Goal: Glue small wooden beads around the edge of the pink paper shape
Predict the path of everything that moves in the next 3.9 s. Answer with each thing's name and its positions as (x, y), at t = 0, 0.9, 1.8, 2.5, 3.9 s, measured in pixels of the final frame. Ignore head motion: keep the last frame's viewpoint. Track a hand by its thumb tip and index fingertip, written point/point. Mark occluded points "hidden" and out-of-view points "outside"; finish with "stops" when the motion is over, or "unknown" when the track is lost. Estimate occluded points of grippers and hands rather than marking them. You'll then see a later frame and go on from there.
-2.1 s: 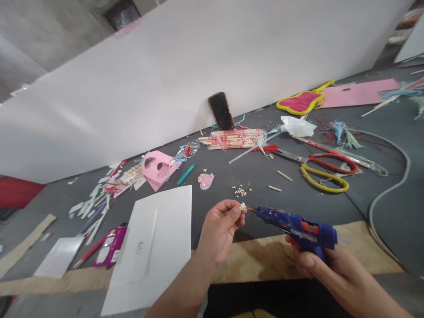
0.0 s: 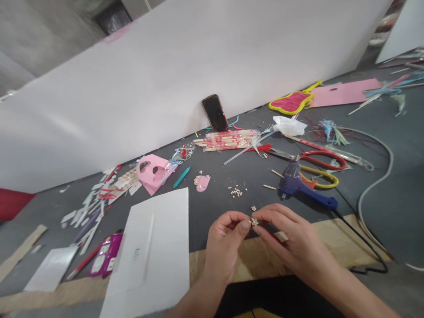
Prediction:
small wooden bead cluster: (254, 222) (253, 224) (254, 226) (251, 229) (241, 233)
left hand: (250, 219)/(249, 220) (251, 220)/(251, 224) (252, 224)/(257, 225) (252, 228)/(255, 230) (239, 230)/(241, 231)
right hand: (261, 223)/(253, 219) (259, 226)/(251, 220) (259, 227)/(251, 224) (256, 230)/(247, 230) (248, 236)/(235, 225)

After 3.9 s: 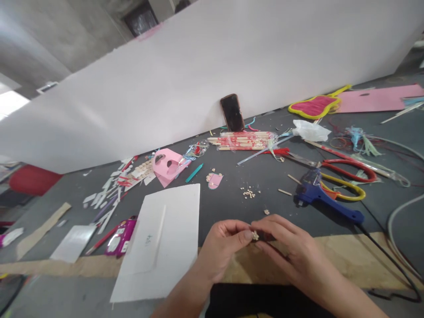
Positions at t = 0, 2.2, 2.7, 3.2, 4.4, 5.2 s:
small wooden bead cluster: (255, 236) hidden (214, 172) (233, 192) (270, 233) (276, 225)

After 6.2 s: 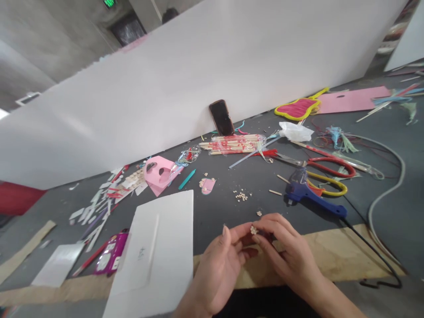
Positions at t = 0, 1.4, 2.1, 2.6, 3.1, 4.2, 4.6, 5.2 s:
small wooden bead cluster: (254, 231) (224, 158) (203, 178) (199, 183) hidden hidden hidden hidden
left hand: (225, 222)/(257, 224) (168, 207)/(171, 192) (193, 189)/(192, 169) (182, 184)/(180, 169) (186, 201)/(193, 190) (200, 205)/(204, 194) (202, 208)/(206, 197) (195, 200)/(201, 190)
right hand: (259, 234)/(253, 228) (223, 164)/(224, 163) (207, 176)/(204, 177) (202, 179)/(197, 181) (198, 173)/(198, 174) (217, 175)/(214, 176) (216, 174)/(211, 177) (211, 174)/(204, 177)

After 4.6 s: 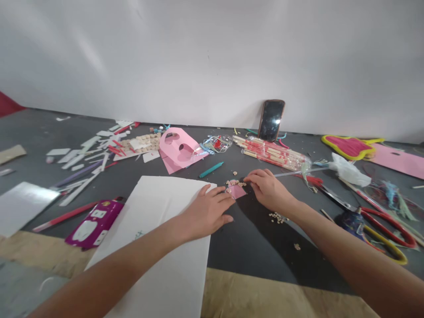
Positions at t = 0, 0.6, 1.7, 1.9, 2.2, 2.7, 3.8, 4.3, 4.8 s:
left hand: (233, 217)/(236, 203) (228, 204)/(234, 194) (234, 217)/(236, 205) (234, 216)/(237, 203) (220, 196)/(230, 192) (222, 186)/(228, 170) (220, 190)/(230, 176) (237, 224)/(242, 198) (236, 224)/(242, 198)
right hand: (254, 182)/(244, 182) (247, 179)/(236, 178) (242, 178)/(240, 179) (243, 178)/(241, 179) (245, 179)/(241, 180) (241, 182)/(235, 176) (242, 181)/(234, 176) (241, 181)/(231, 178) (240, 182)/(230, 180)

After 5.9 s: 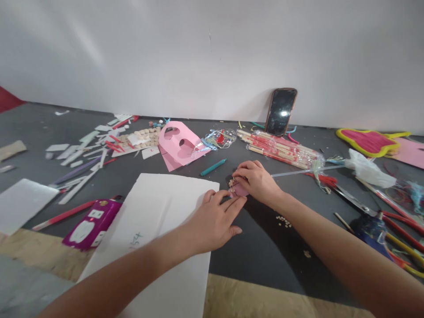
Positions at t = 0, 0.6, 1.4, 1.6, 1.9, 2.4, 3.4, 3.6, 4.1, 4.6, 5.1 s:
right hand: (238, 175)/(233, 177) (246, 177)/(242, 176) (246, 176)/(241, 174) (252, 177)/(248, 175) (250, 180)/(248, 181) (246, 179)/(243, 179) (243, 176)/(245, 176) (247, 168)/(241, 167) (245, 171)/(244, 173) (249, 182)/(247, 184) (246, 185)/(243, 183)

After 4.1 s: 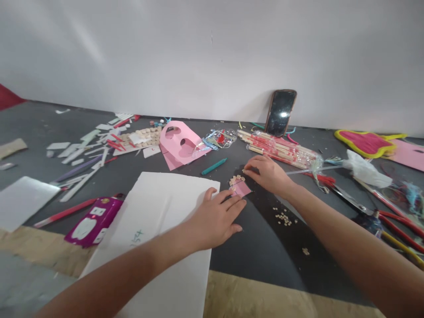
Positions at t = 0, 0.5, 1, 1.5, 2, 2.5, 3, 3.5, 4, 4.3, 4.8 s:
left hand: (242, 226)/(245, 204) (242, 226)/(246, 204) (242, 227)/(245, 203) (237, 228)/(241, 205) (237, 227)/(240, 205) (237, 227)/(240, 205) (236, 227)/(240, 205) (233, 233)/(238, 223) (302, 293)/(301, 307) (292, 259)/(300, 251) (304, 253)/(303, 253)
right hand: (245, 171)/(244, 172) (249, 182)/(247, 184) (246, 184)/(242, 182) (244, 190)/(237, 189) (235, 192)/(232, 191) (233, 188)/(235, 188) (234, 187)/(235, 188) (354, 227)/(332, 216) outside outside outside

